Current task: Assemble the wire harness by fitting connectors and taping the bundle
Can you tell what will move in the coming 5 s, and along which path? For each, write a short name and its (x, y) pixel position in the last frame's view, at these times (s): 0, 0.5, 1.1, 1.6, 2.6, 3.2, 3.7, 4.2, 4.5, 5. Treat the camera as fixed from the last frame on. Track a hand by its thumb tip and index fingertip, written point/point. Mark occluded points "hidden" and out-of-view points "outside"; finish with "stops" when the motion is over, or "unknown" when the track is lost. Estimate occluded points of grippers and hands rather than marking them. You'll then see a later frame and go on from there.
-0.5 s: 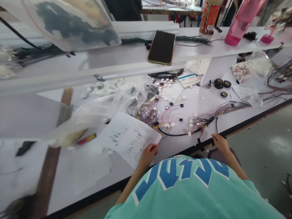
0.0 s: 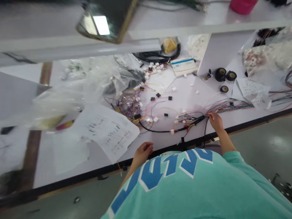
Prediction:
multicolored wire harness with connectors: (199, 120) (199, 120) (190, 122) (189, 122) (199, 120) (200, 120) (201, 121) (198, 120) stops
left hand: (153, 145)/(151, 145) (162, 143)/(160, 143) (178, 119)/(180, 116) (185, 114)/(181, 112) (184, 107)/(185, 104) (190, 108)/(192, 105) (192, 104)/(195, 108) (190, 99)/(191, 104) (184, 101)/(187, 105) (182, 104)/(186, 107)
right hand: (210, 116)/(207, 115) (208, 116)/(205, 115) (192, 117)/(190, 118) (190, 121)/(188, 121) (234, 114)/(237, 111) (233, 120)/(236, 118) (233, 119)/(236, 117) (231, 121)/(231, 117) (213, 95)/(209, 93) (183, 70)/(181, 66)

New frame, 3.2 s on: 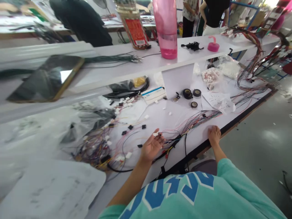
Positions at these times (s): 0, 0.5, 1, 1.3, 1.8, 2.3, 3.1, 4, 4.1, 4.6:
multicolored wire harness with connectors: (174, 141) (174, 142) (174, 140) (175, 137) (172, 138) (170, 137) (166, 138) (159, 142) stops
white box with blue stripe: (154, 95) (154, 95) (154, 95) (154, 95) (152, 91) (153, 111) (150, 112) (149, 114) stops
left hand: (156, 134)/(158, 130) (157, 130)/(161, 132) (157, 124)/(161, 128) (153, 127)/(159, 130) (151, 131)/(158, 132) (151, 131)/(158, 132) (150, 132)/(158, 132) (157, 130)/(165, 132) (156, 130)/(165, 131) (153, 130)/(163, 129)
right hand: (210, 129)/(213, 126) (209, 128)/(212, 125) (208, 131)/(208, 126) (183, 112)/(180, 111) (152, 97)/(150, 94) (158, 112)/(156, 115) (157, 117)/(153, 118) (71, 125)/(69, 124) (85, 111)/(84, 111) (99, 104)/(98, 104)

